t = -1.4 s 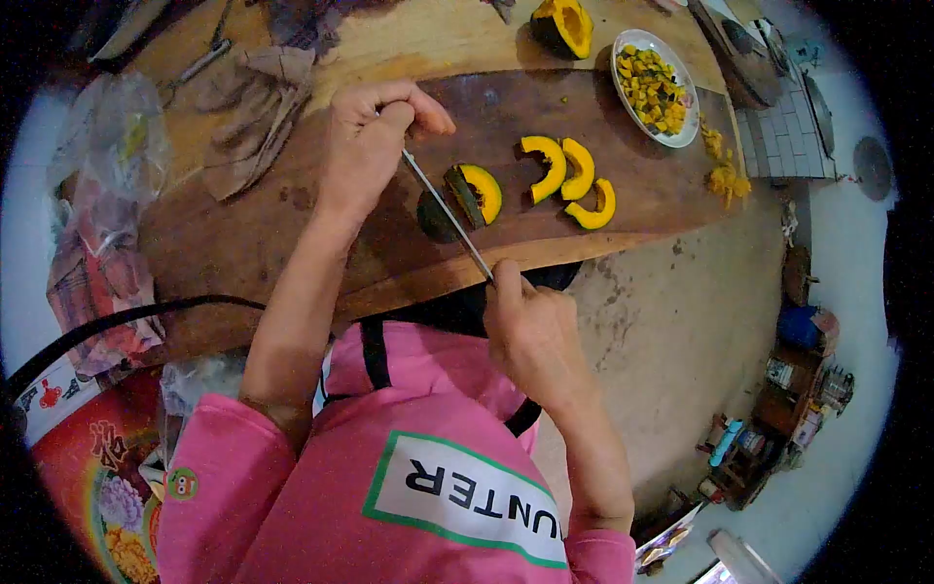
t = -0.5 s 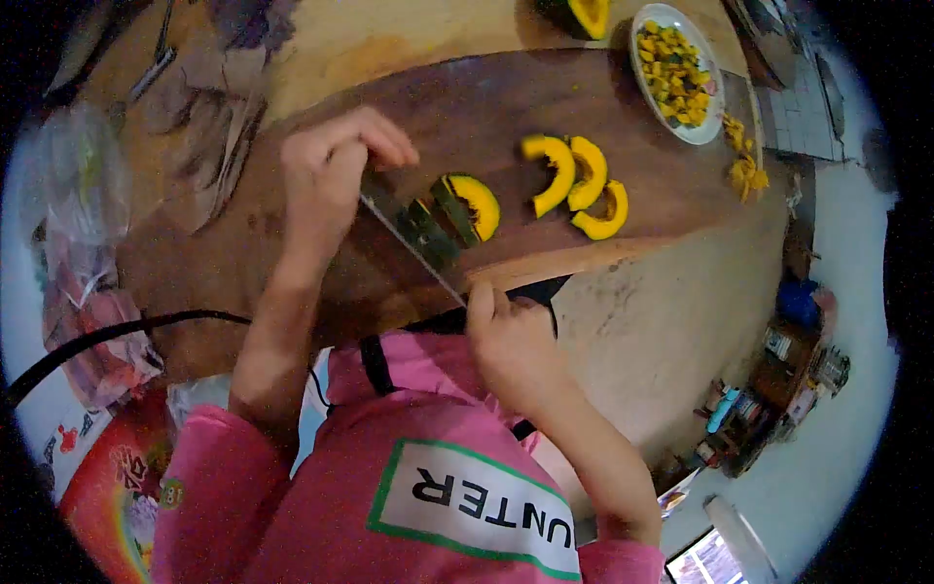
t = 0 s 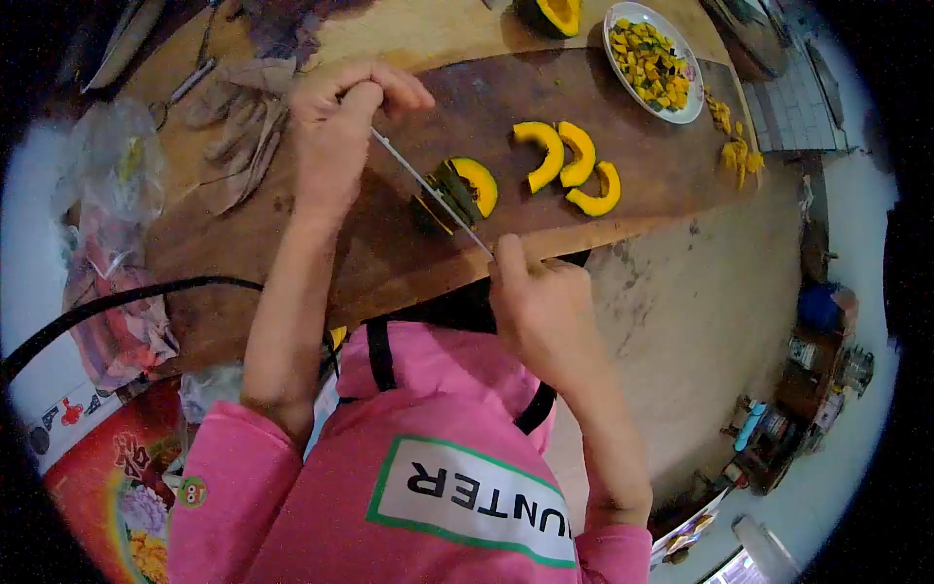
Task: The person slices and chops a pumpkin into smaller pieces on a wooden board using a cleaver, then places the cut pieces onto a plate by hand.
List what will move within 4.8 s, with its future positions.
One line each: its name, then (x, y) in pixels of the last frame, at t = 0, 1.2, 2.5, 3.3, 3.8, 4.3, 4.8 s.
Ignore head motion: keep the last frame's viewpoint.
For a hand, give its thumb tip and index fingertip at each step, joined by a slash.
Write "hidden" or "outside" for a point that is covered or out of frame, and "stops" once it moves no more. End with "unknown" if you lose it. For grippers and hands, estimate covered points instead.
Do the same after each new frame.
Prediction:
steel cleaver with wooden handle: (433, 194) (414, 224) (509, 197) (556, 238) (576, 243) (567, 250) (569, 253)
small pumpkin end piece: hidden hidden (423, 271) (420, 251) (418, 238) hidden hidden
left hand: (382, 86)/(411, 103) (366, 127)/(398, 130) (382, 189)/(366, 167) (417, 264)/(416, 246) (409, 244)/(410, 234) (406, 261)/(426, 245) (430, 219)/(480, 188)
right hand: (503, 280)/(506, 265) (485, 309)/(489, 293) (538, 310)/(553, 306) (556, 329)/(571, 331) (571, 330)/(577, 329) (561, 337)/(572, 338) (563, 340)/(574, 342)

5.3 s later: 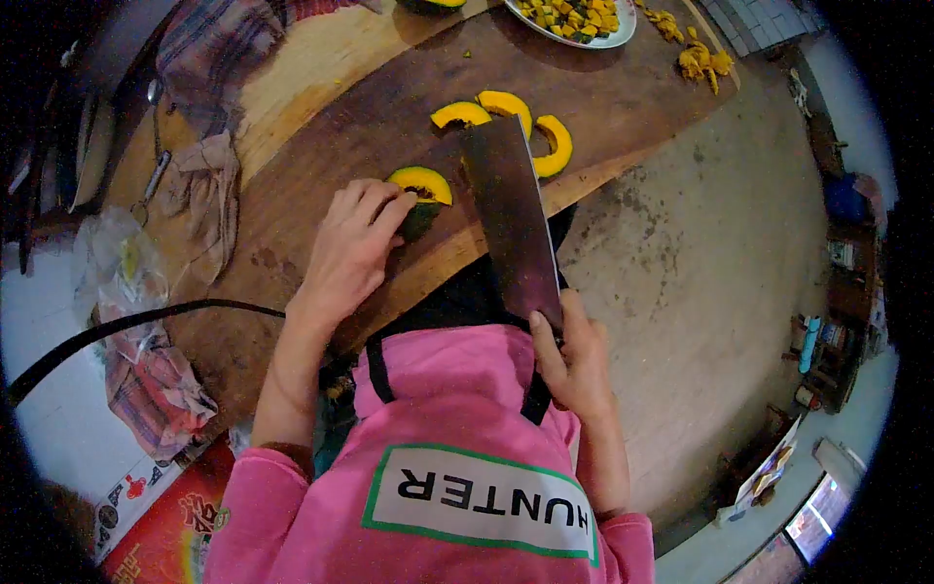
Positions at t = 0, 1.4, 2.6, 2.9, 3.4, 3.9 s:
steel cleaver with wooden handle: (514, 225) (452, 185) (352, 155) (358, 144) (340, 161) (346, 158)
green-skinned pumpkin chunk: (413, 220) (374, 205) (389, 208) (384, 206) (379, 210) (386, 213)
wide crescent pumpkin slice: (425, 181) (398, 114) (408, 122) stops
left hand: (389, 240)/(413, 198) (368, 222)/(354, 186) (366, 221)/(350, 193) (370, 222)/(350, 191) (366, 223)/(346, 199) (364, 221)/(347, 198)
right hand: (534, 319)/(548, 317) (489, 277)/(504, 271) (409, 235)/(416, 219) (417, 214)/(424, 191) (407, 235)/(416, 219) (416, 234)/(412, 209)

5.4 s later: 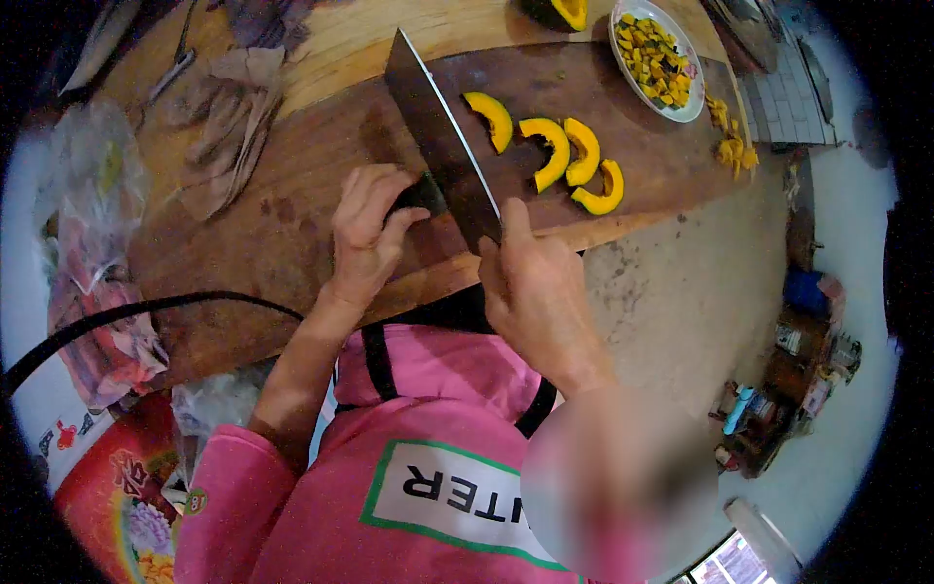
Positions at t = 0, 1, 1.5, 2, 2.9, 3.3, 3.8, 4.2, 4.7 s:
steel cleaver with wooden handle: (445, 146) (446, 144) (432, 132) (443, 141) (434, 159) (434, 153) (425, 152) (433, 132) (427, 160)
green-skinned pumpkin chunk: (419, 196) (424, 190) (427, 192) (416, 198) (408, 194) (409, 193) (417, 194) (410, 194) (399, 200)
left hand: (414, 210)/(406, 181) (417, 207)/(412, 178) (420, 207)/(415, 179) (419, 212)/(403, 181) (407, 209)/(398, 183) (408, 207)/(398, 180) (408, 210)/(400, 180) (411, 209)/(403, 181) (398, 212)/(388, 190)
right hand: (493, 270)/(506, 239) (480, 251)/(493, 222) (459, 231)/(474, 207) (482, 246)/(495, 234) (476, 264)/(491, 244) (478, 259)/(492, 235) (454, 262)/(463, 216) (463, 232)/(476, 213) (468, 272)/(483, 257)

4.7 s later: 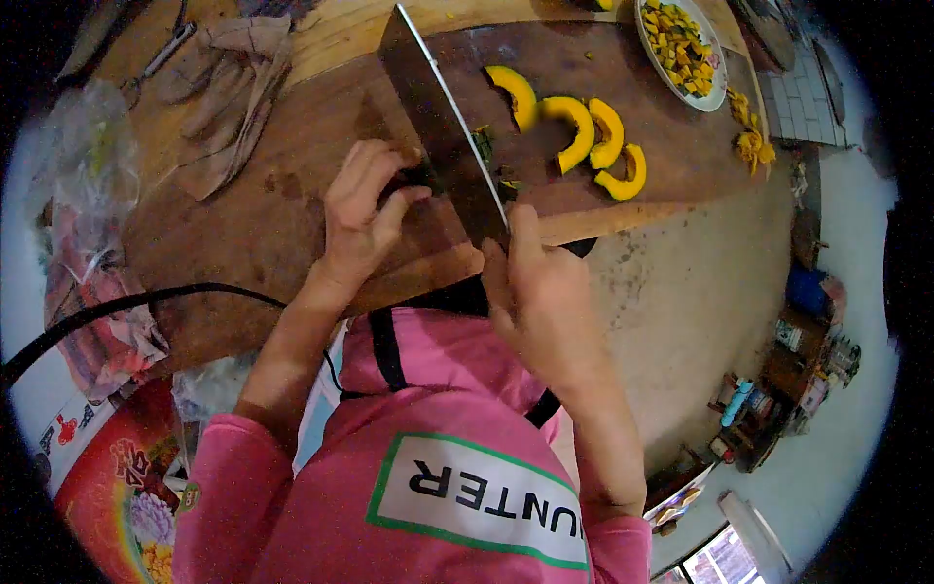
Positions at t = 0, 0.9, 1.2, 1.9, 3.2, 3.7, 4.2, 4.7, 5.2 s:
steel cleaver with wooden handle: (450, 134) (438, 140) (435, 142) (436, 142) (420, 136) (441, 101) (624, 137) (619, 167) (700, 184)
green-skinned pumpkin chunk: (416, 177) (410, 174) (408, 173) (411, 170) (430, 153) (426, 149) (486, 143) stops
left hand: (414, 190)/(405, 166) (412, 186)/(405, 167) (411, 189)/(405, 169) (414, 189)/(407, 167) (418, 183)/(412, 166) (417, 181)/(411, 152) (394, 151)/(398, 112) (433, 123)/(445, 94) (564, 113)/(589, 91)
right hand: (491, 256)/(509, 241) (488, 259)/(499, 238) (488, 260)/(498, 244) (495, 274)/(500, 245) (485, 249)/(494, 216) (483, 216)/(498, 190) (609, 225)/(611, 211) (617, 277)/(621, 272) (666, 278)/(667, 267)

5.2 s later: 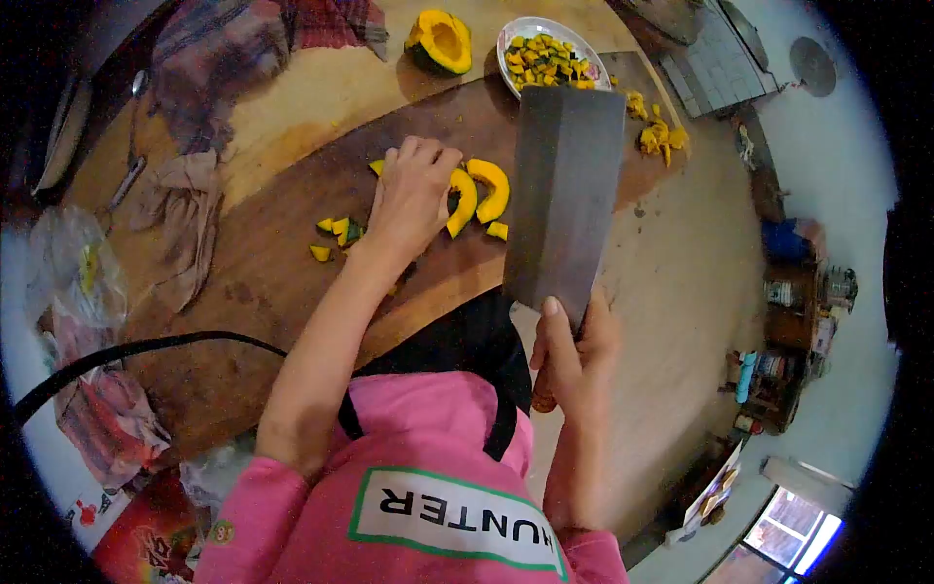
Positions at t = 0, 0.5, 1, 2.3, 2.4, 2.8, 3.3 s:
steel cleaver with wooden handle: (563, 207) (580, 223) (615, 234) (481, 276) (495, 265) (591, 156) (572, 221)
green-skinned pumpkin chunk: (347, 235) (347, 235) (347, 235) (473, 219) (489, 204) (594, 68) (574, 80)
C-shaped pumpkin slice: (464, 196) (407, 131) (401, 117) stops
thick curved pumpkin slice: (493, 188) (493, 188) (464, 104) (426, 100) (426, 100) (426, 100) hidden
thin curved pumpkin slice: (498, 231) (498, 231) (488, 127) (460, 131) stops
left hand: (441, 184)/(455, 158) (396, 128)/(398, 96) (469, 182)/(506, 159) (482, 230)/(459, 178) (501, 220)/(479, 165) (611, 87)/(608, 54) (479, 66)/(485, 56)
right hand: (550, 304)/(552, 293) (565, 312)/(567, 303) (594, 317)/(595, 312) (476, 327)/(471, 325) (487, 319)/(484, 316) (580, 206)/(576, 206) (572, 285)/(569, 289)

